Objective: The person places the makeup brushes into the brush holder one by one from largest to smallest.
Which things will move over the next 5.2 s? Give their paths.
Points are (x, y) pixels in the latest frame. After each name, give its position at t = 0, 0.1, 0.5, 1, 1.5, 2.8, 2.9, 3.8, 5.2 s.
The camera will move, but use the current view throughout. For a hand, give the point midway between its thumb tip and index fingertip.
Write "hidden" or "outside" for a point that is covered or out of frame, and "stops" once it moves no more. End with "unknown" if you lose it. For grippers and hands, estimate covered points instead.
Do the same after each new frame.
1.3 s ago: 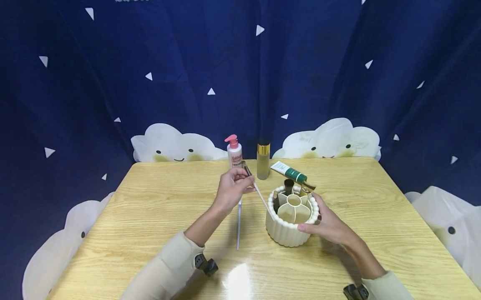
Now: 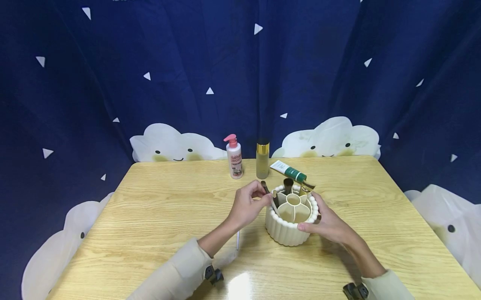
thin pale lavender makeup brush: (238, 236) (238, 236) (238, 236) (238, 236) (238, 236) (238, 236) (238, 236) (236, 226) (247, 214)
left hand: (272, 196) (273, 197) (275, 203) (277, 208) (275, 208) (240, 211) (241, 212) (242, 214) (246, 194)

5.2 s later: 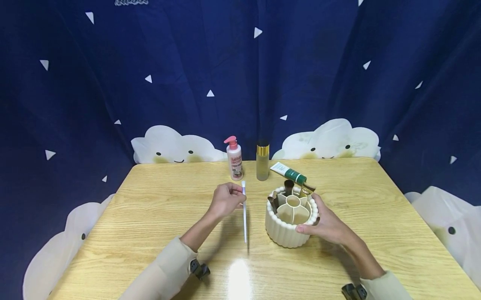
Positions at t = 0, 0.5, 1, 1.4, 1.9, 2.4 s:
thin pale lavender makeup brush: (245, 212) (251, 202) (256, 190) (260, 193) (268, 203) (273, 209)
left hand: (246, 195) (250, 186) (250, 179) (257, 184) (265, 196) (271, 201)

